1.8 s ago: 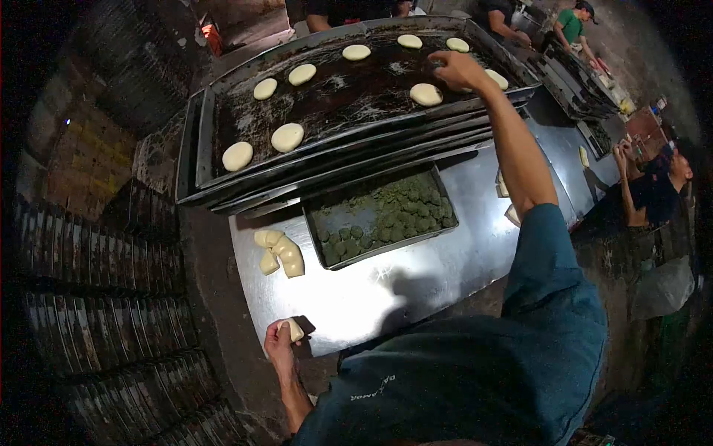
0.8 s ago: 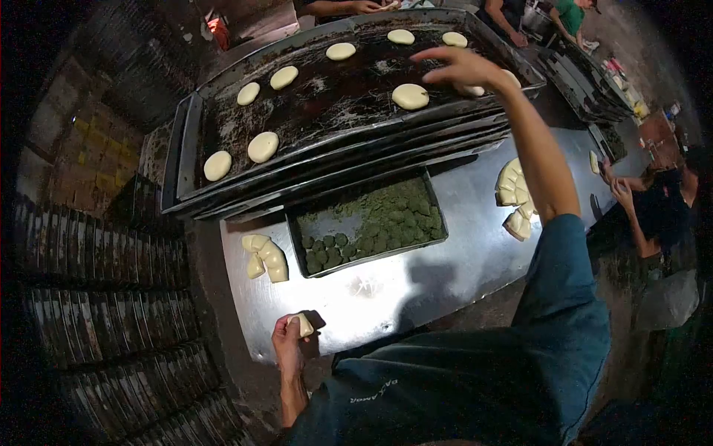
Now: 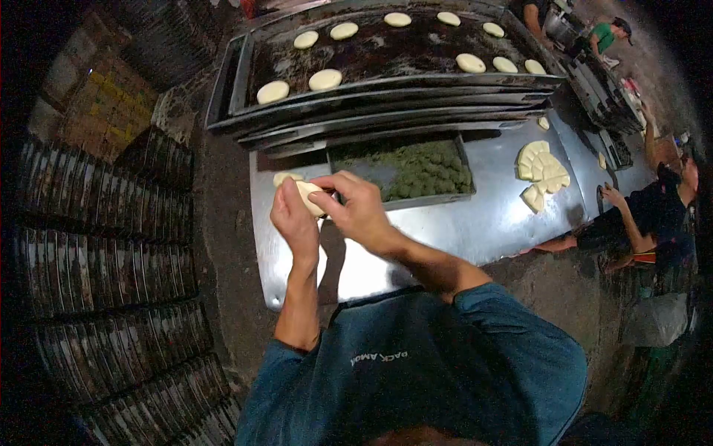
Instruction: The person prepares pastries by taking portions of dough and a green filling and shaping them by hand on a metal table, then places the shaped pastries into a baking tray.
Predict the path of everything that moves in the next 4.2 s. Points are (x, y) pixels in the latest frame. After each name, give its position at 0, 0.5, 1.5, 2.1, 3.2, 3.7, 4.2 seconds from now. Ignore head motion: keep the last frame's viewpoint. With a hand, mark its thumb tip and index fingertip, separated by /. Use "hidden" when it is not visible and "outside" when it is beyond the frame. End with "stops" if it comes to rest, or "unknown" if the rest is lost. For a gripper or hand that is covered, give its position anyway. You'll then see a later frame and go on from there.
pale dough piece: (311, 198) (300, 231) (340, 207) (255, 261) (342, 280) (350, 242) (362, 182)
pale dough piece: (284, 205) (284, 205) (284, 205) (284, 205) (284, 205) (284, 205) (279, 229)
left hand: (294, 183)/(308, 182) (294, 235)/(303, 229) (341, 205)/(344, 195) (243, 248)/(262, 239) (276, 288)/(286, 280) (239, 288)/(240, 282) (280, 231)/(274, 224)
right hand: (319, 192)/(322, 182) (308, 262)/(306, 253) (345, 195)/(340, 192) (266, 261)/(254, 240) (351, 289)/(345, 285) (313, 264)/(310, 243) (370, 182)/(375, 154)

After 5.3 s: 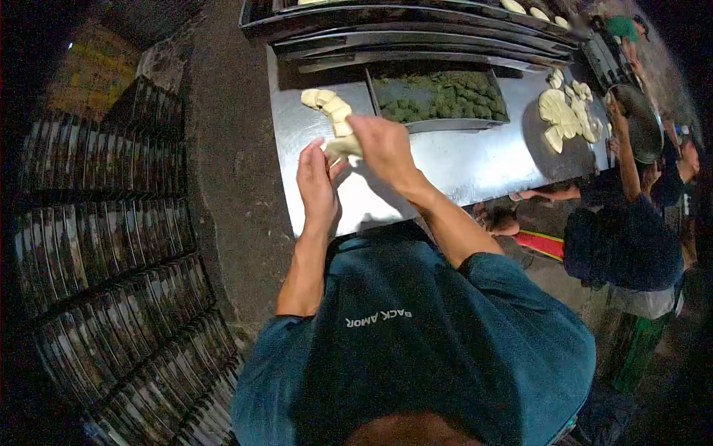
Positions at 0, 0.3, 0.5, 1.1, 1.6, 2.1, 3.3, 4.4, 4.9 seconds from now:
pale dough piece: (449, 6) outside stops
pale dough piece: (343, 148) (321, 160) (332, 135) (377, 100) (338, 129) (333, 111) hidden outside hidden
pale dough piece: (343, 130) (343, 130) (343, 130) (343, 130) (343, 130) (343, 130) (343, 130) (299, 172) (348, 148)
left hand: (315, 147)/(328, 147) (317, 156)/(319, 151) (325, 130)/(325, 127) (380, 98)/(382, 92) (333, 143)/(329, 114) (311, 98)/(342, 107) (257, 244)/(260, 237) (293, 165)/(283, 155) (317, 136)/(328, 143)
right hand: (347, 134)/(356, 142) (391, 122)/(390, 115) (413, 102)/(416, 90) (387, 94)/(381, 87) (362, 134)/(353, 120) (350, 131)/(346, 115) (347, 191)/(339, 168) (277, 56)/(280, 50) (350, 110)/(344, 128)

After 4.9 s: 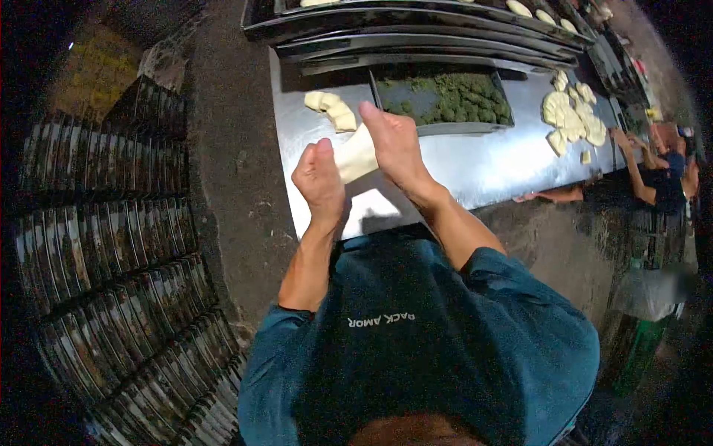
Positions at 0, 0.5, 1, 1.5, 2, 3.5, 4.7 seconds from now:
pale dough piece: (355, 156) (350, 140) (376, 109) (343, 140) (293, 171) hidden outside
pale dough piece: (345, 123) (345, 123) (345, 123) (345, 123) (345, 123) (345, 123) (298, 119)
left hand: (324, 144)/(335, 151) (349, 145)/(345, 138) (367, 104)/(376, 103) (350, 150)/(339, 124) (269, 137)/(309, 146) (266, 233)/(268, 228) (280, 120)/(281, 113)
right hand: (357, 118)/(351, 136) (408, 98)/(411, 98) (389, 102)/(385, 94) (357, 156)/(342, 143) (313, 174)/(296, 159) (352, 197)/(345, 173) (288, 96)/(293, 85)

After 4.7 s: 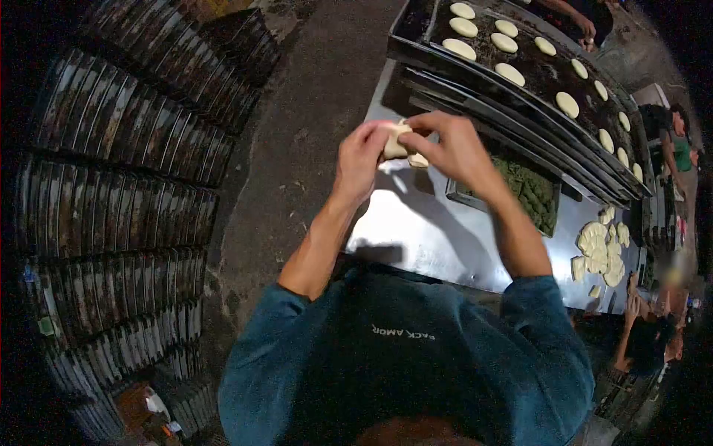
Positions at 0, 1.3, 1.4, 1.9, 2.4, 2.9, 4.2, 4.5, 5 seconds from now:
pale dough piece: (394, 140) (442, 166) (444, 166) (408, 170) (405, 174) (397, 182) hidden hidden (440, 259)
green filling ball: hidden hidden (466, 157) (410, 164) hidden hidden hidden hidden hidden
left hand: (388, 135)/(390, 129) (442, 161)/(444, 159) (444, 160)/(447, 159) (399, 157)/(413, 159) (400, 194)/(396, 163) (384, 142)/(411, 172) (262, 172)/(263, 167) (286, 219)/(292, 215) (427, 160)/(415, 159)
right hand: (412, 124)/(417, 115) (474, 163)/(479, 155) (465, 160)/(469, 147) (423, 162)/(423, 144) (409, 201)/(406, 182) (403, 199)/(406, 186) (397, 228)/(401, 205) (397, 223)/(402, 200) (444, 252)/(449, 239)

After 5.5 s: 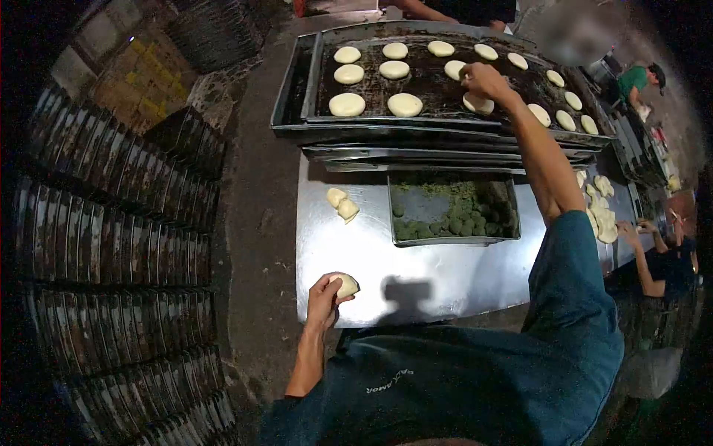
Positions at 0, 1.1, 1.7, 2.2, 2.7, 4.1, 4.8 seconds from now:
pale dough piece: (344, 285) (322, 274) (338, 248) (389, 223) (357, 247) (370, 304) (435, 220)
left hand: (339, 281)/(343, 276) (293, 262)/(308, 269) (334, 248)/(337, 241) (383, 221)/(392, 215) (361, 261)/(354, 235) (335, 291)/(348, 287) (268, 302)/(272, 298)
right hand: (462, 76)/(463, 70) (322, 242)/(316, 255) (415, 227)/(404, 210) (399, 227)/(399, 211) (365, 273)/(354, 259) (378, 316)/(371, 309) (347, 294)/(344, 271)

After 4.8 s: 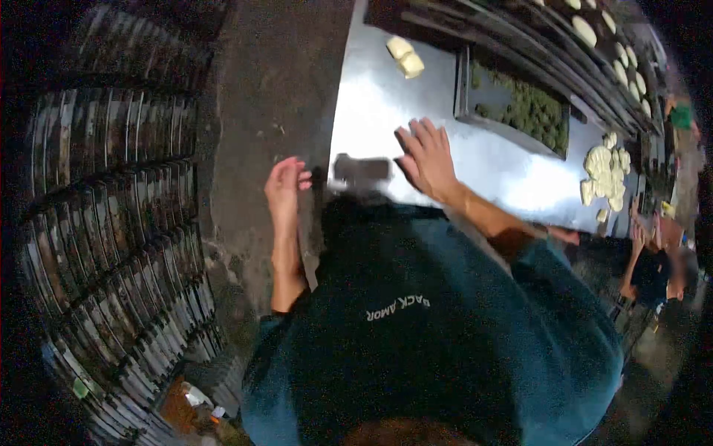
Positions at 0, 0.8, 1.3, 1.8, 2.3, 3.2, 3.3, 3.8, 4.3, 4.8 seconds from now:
pale dough piece: (535, 110) (629, 52) (606, 33) (606, 33) (606, 33) (606, 33) (606, 33) (606, 33) (606, 33) hidden
pale dough piece: (411, 65) (409, 145) (469, 88) (451, 138) (395, 121) (464, 106) (460, 105) (442, 116) (442, 113) (435, 183)
green filling ball: hidden hidden hidden hidden (480, 79) (465, 112) hidden hidden hidden hidden
left hand: (294, 160)/(297, 156) (411, 136)/(405, 132) (460, 82)/(459, 70) (422, 112)/(427, 125) (392, 117)/(395, 118) (460, 104)/(459, 85) (454, 115)/(448, 87) (424, 69)/(452, 100) (431, 76)/(443, 97) (320, 145)/(347, 143)
right hand: (400, 160)/(401, 131) (636, 64)/(637, 55) (558, 50)/(554, 36) (471, 98)/(458, 113) (476, 88)/(476, 80) (482, 115)/(482, 105) (471, 131)/(470, 116) (450, 136)/(460, 118) (450, 124)/(453, 103) (449, 195)/(444, 184)

